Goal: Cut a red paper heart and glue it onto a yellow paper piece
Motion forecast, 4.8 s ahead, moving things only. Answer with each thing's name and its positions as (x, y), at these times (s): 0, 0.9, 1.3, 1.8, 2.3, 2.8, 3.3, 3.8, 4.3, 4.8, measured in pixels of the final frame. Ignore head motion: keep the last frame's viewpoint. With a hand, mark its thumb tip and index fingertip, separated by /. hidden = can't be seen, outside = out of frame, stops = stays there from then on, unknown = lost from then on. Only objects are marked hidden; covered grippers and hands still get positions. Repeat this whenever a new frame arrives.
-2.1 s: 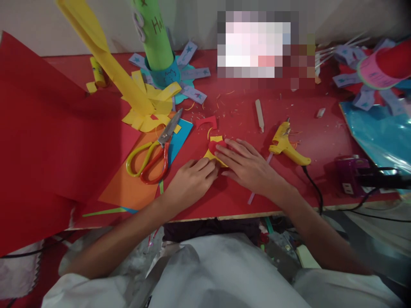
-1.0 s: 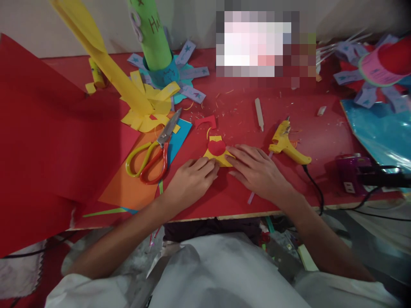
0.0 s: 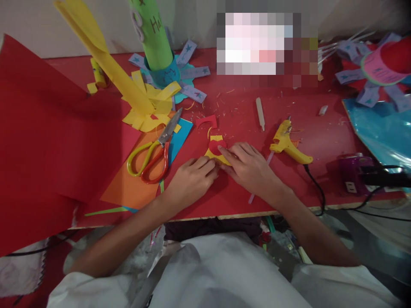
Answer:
short white pen: (260, 114) (260, 114) (260, 114) (260, 114) (255, 116) (247, 120) (225, 136) (224, 134) (224, 132) (223, 140)
right hand: (220, 163)/(218, 149) (226, 161)/(215, 150) (225, 163)/(212, 153) (227, 162)/(212, 151) (249, 112)/(252, 105) (235, 122)/(236, 120) (215, 140)/(219, 146) (214, 138)/(218, 144) (215, 137)/(219, 143) (215, 144)/(221, 150)

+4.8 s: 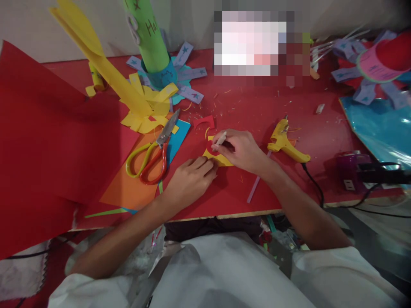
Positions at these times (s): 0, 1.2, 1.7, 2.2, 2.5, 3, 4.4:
short white pen: (220, 140) (228, 134) (224, 133) (222, 134) (223, 133) (218, 136) (227, 135)
right hand: (213, 145)/(219, 150) (220, 140)/(225, 145) (217, 139)/(221, 144) (214, 140)/(219, 146) (213, 139)/(217, 145) (208, 140)/(212, 145) (217, 141)/(225, 147)

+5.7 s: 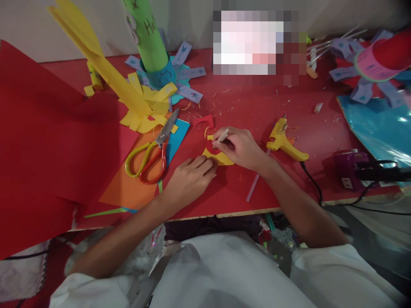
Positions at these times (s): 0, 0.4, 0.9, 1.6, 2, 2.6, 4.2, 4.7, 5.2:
orange pen: (311, 73) (311, 73) (311, 73) (311, 73) (311, 73) (311, 73) (309, 69) (316, 71) (249, 123)
right hand: (213, 143)/(218, 149) (213, 142)/(219, 148) (212, 144)/(218, 150) (212, 139)/(216, 145) (207, 143)/(214, 149) (210, 139)/(214, 144) (308, 82)/(320, 72) (331, 76)/(333, 68) (250, 117)/(254, 118)

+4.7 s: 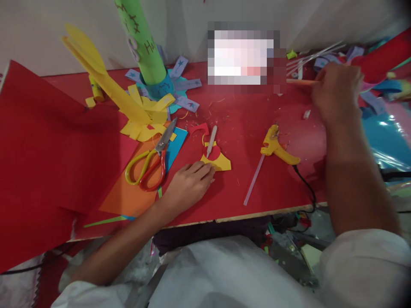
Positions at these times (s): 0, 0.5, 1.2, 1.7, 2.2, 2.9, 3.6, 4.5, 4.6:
orange pen: (302, 82) (241, 134) hidden hidden hidden hidden hidden hidden hidden
right hand: (316, 86)/(318, 79) (244, 125)/(247, 126) (248, 128)/(241, 129) (220, 140)/(215, 143) (213, 146)/(217, 150) (210, 148)/(214, 151) (212, 147)/(214, 151) (212, 150)/(217, 154) (212, 149)/(214, 152)

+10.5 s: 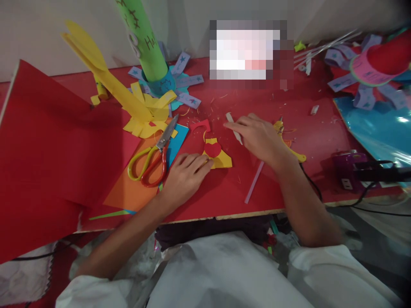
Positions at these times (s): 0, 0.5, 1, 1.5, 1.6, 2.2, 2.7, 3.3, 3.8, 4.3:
yellow paper piece with red heart: (215, 156) (215, 156) (214, 156) (213, 152) (212, 149) (209, 145) (214, 156) (214, 162) (214, 146) (217, 144)
left hand: (204, 170)/(213, 163) (205, 168)/(205, 153) (204, 167)/(204, 153) (206, 165)/(202, 152) (205, 163)/(199, 149) (194, 155)/(191, 151) (192, 160)/(204, 159) (193, 164)/(204, 162) (184, 146)/(199, 145) (206, 134)/(206, 135)
right hand: (241, 131)/(223, 127) (223, 151)/(221, 145) (221, 160)/(231, 147) (222, 156)/(232, 143) (222, 154)/(230, 138) (218, 148)/(224, 145) (223, 149)/(224, 151) (217, 156)/(211, 146) (218, 144)/(225, 138) (219, 140)/(223, 133)

